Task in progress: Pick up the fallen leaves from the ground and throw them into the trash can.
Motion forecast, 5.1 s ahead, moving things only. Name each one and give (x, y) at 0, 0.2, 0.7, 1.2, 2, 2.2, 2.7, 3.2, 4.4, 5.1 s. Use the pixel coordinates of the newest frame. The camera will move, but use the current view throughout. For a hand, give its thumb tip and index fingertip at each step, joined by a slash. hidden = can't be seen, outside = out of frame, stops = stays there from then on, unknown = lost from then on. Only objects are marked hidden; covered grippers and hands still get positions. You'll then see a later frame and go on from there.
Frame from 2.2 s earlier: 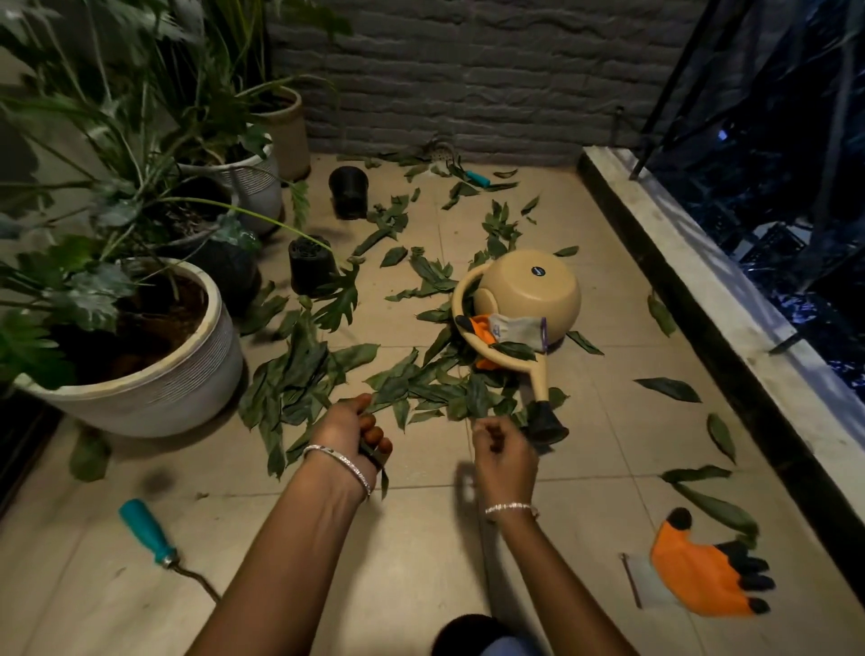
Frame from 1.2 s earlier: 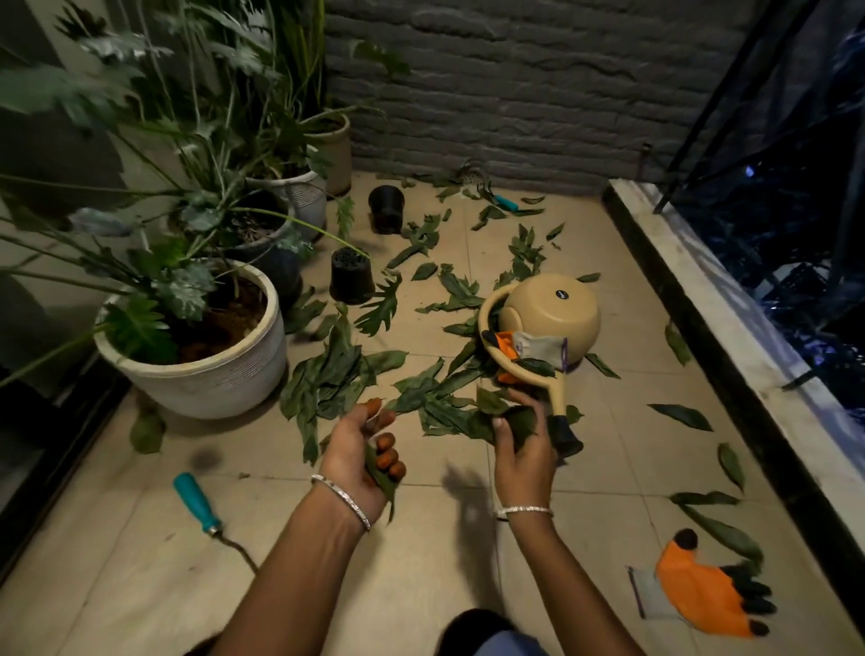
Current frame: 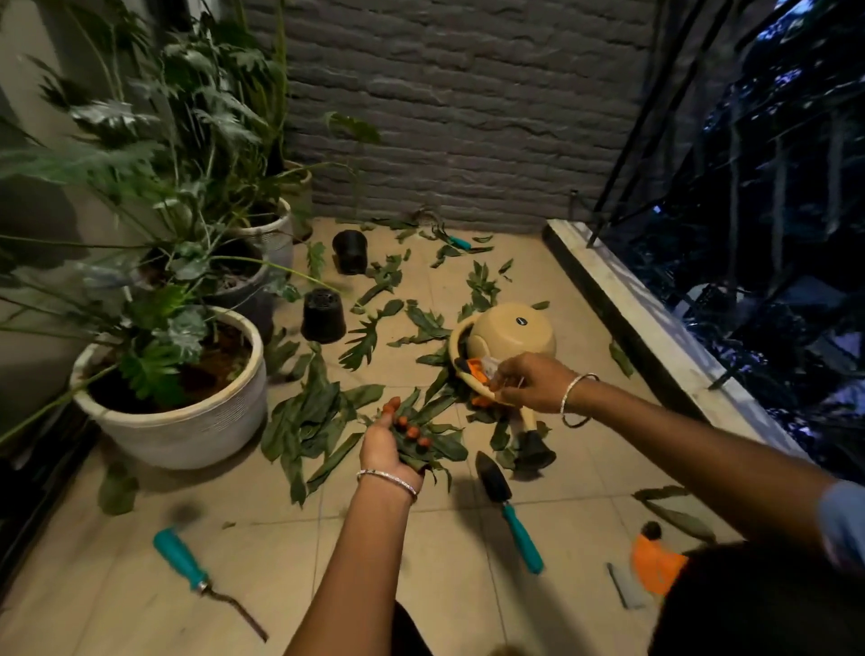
bunch of green leaves: (424, 448) (419, 439) (384, 454) (376, 462) (382, 476) (366, 483) (370, 485) (404, 475) (390, 467) (349, 485)
left hand: (396, 412)/(403, 404) (397, 397)/(402, 398) (379, 405)/(391, 410) (372, 410)/(382, 421) (377, 412)/(378, 438) (370, 415)/(363, 443) (394, 434)/(382, 439) (400, 420)/(415, 434) (385, 400)/(385, 422) (334, 421)/(345, 440)
right hand: (499, 394)/(496, 392) (492, 440)/(489, 435) (440, 458)/(434, 433) (441, 428)/(443, 422) (445, 463)/(443, 436) (427, 476)/(427, 451) (420, 445)/(432, 436) (413, 437)/(410, 433) (484, 386)/(482, 385) (417, 431)/(409, 426)

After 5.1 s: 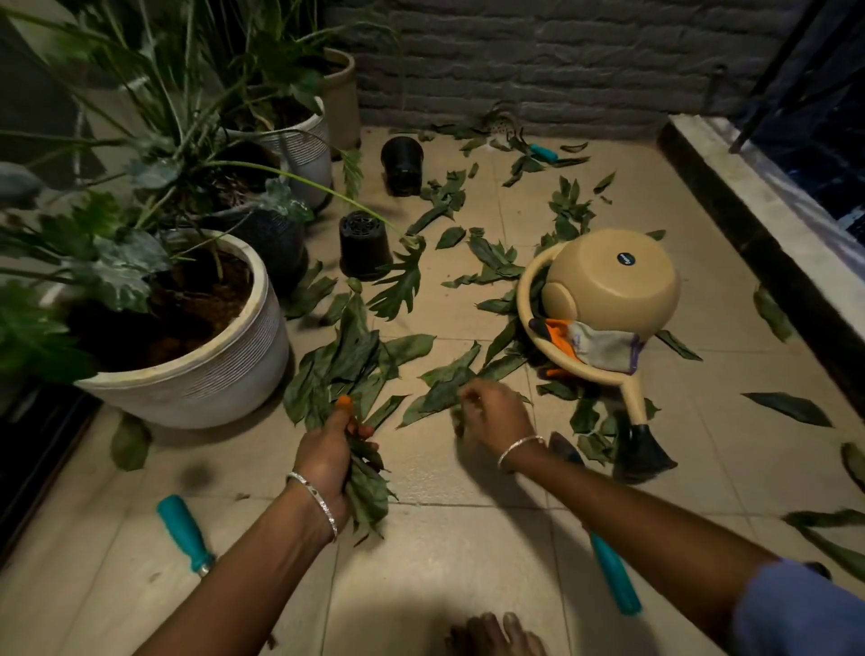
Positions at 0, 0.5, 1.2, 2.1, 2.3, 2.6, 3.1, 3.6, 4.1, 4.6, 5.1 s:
bunch of green leaves: (365, 487) (338, 495) (425, 487) (332, 500) (329, 504) (360, 497) (456, 461) (627, 496) (652, 505) outside hidden
small handful of green leaves: (443, 384) (443, 384) (443, 384) (429, 408) (442, 418) (461, 422) (615, 432) hidden outside (573, 649) hidden
left hand: (349, 394)/(361, 423) (322, 393)/(323, 431) (454, 385)/(466, 414) (320, 408)/(323, 434) (317, 404)/(315, 443) (354, 398)/(351, 436) (445, 370)/(449, 409) (639, 411)/(645, 437) (729, 406)/(715, 403) unknown
right hand: (469, 406)/(459, 397) (500, 392)/(495, 383) (456, 427)/(464, 417) (422, 438)/(423, 398) (439, 433)/(440, 416) (476, 427)/(481, 420) (588, 427)/(579, 424) unknown

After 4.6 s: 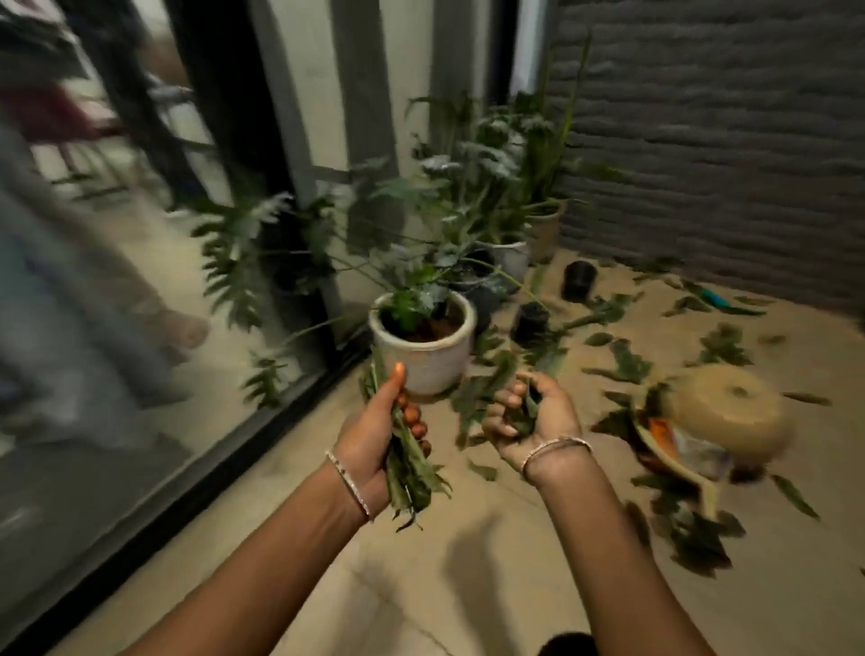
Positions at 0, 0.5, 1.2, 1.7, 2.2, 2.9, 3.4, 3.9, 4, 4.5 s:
bunch of green leaves: (408, 463) outside hidden hidden hidden hidden hidden hidden hidden hidden
small handful of green leaves: (530, 403) (112, 502) outside outside hidden hidden hidden hidden hidden hidden
left hand: (404, 369)/(401, 406) outside unknown
right hand: (513, 373)/(522, 392) (72, 479)/(92, 493) outside outside unknown

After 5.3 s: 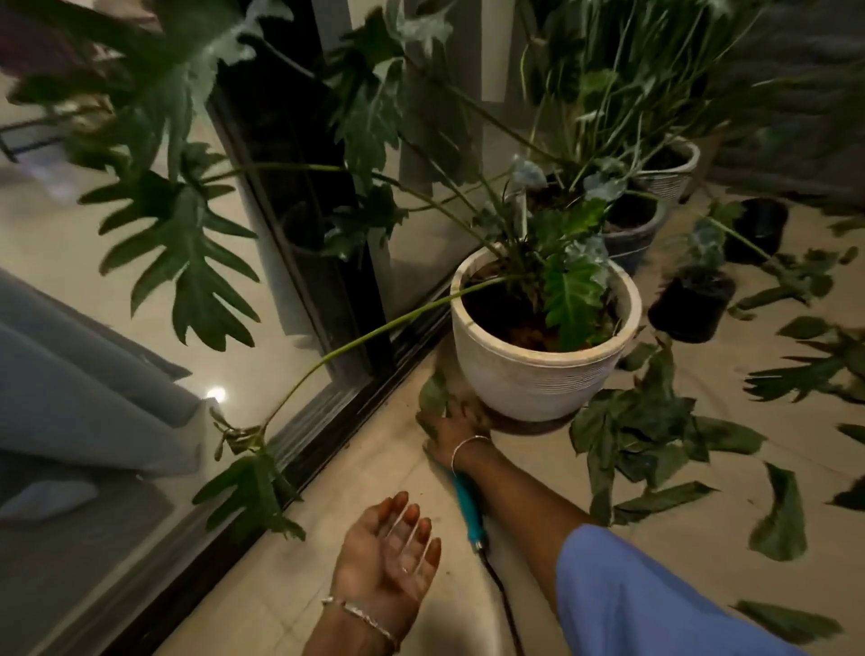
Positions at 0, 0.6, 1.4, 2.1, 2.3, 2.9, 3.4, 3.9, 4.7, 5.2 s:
bunch of long green leaves: hidden hidden (453, 533) (568, 652) (586, 648) (582, 622) (572, 634) (560, 633) outside (536, 616)
left hand: (395, 498)/(417, 489) (391, 495)/(410, 484) (455, 496)/(475, 507) (571, 598)/(574, 599) (600, 601)/(605, 578) (593, 586)/(600, 554) (578, 569)/(587, 556) (542, 555)/(553, 567) (532, 549)/(546, 557) (528, 519)/(534, 547)
right hand: (426, 442)/(419, 413) (413, 431)/(403, 404) (472, 565)/(465, 552) (656, 592)/(661, 590) (635, 589)/(664, 559) (688, 539)/(672, 486) (668, 551)/(667, 557) (584, 635)/(579, 625) (586, 568)/(589, 550) (596, 518)/(595, 512)

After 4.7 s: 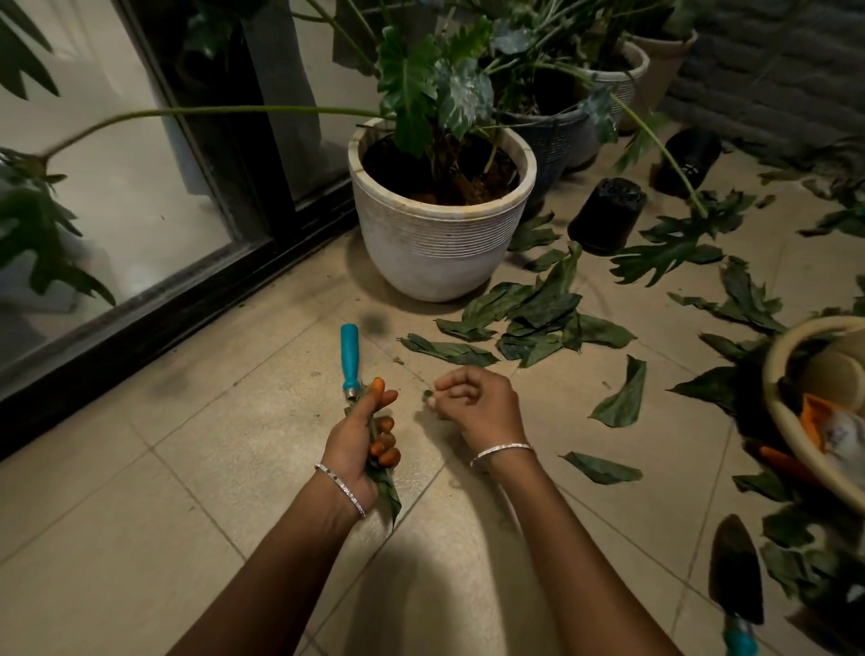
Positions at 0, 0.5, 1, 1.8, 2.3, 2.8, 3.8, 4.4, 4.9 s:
bunch of long green leaves: (380, 469) (376, 437) (369, 408) (434, 352) (561, 375) (549, 336) (554, 325) (570, 357) (614, 382)
handful of green leaves: (601, 469) (601, 469) (601, 469) (601, 469) (593, 469) (625, 442) (616, 385) (769, 506) (835, 596)
left hand: (383, 381)/(400, 395) (387, 360)/(387, 382) (382, 340)/(393, 357) (498, 276)/(492, 315) (589, 283)/(597, 296) (586, 229)/(567, 253) (580, 219)/(602, 248) (639, 277)/(641, 302) (683, 318)/(689, 339)
right hand: (432, 405)/(437, 390) (455, 371)/(454, 364) (453, 362)/(477, 325) (464, 338)/(464, 338) (612, 488)/(630, 449) (628, 451)/(633, 450) (609, 408)/(622, 396) (766, 518)/(796, 489) (818, 581)/(828, 594)

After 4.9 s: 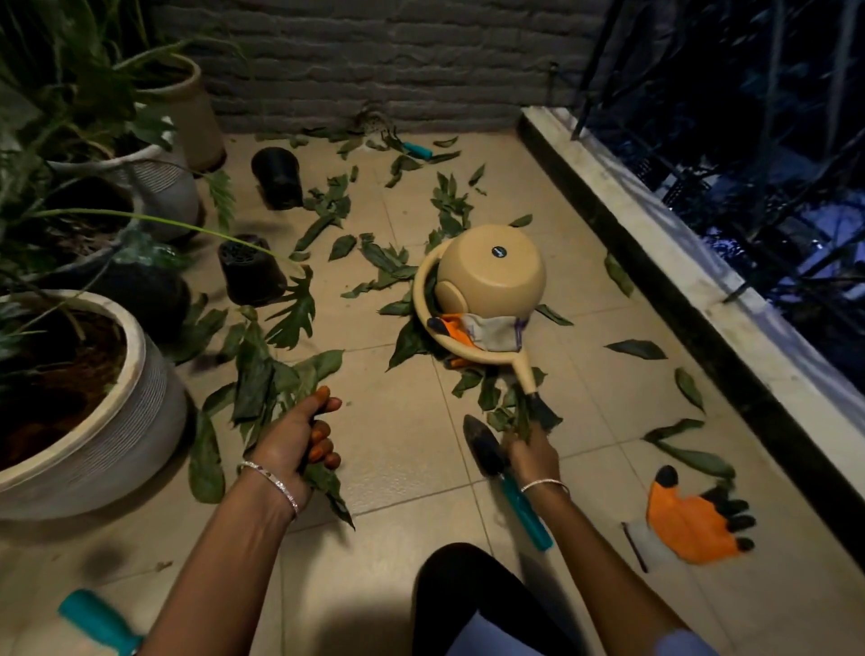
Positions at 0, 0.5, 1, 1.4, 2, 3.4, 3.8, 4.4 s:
bunch of long green leaves: (319, 473) (326, 477) (284, 508) (221, 569) (50, 565) hidden hidden hidden
handful of green leaves: (519, 419) (504, 398) (526, 405) (555, 465) (332, 295) hidden hidden hidden
left hand: (327, 388)/(338, 404) (335, 381)/(345, 397) (269, 413)/(282, 431) (149, 481)/(151, 518) outside unknown
right hand: (502, 434)/(511, 431) (486, 415)/(499, 397) (521, 427)/(509, 435) (571, 461)/(591, 482) (307, 233)/(312, 235) unknown

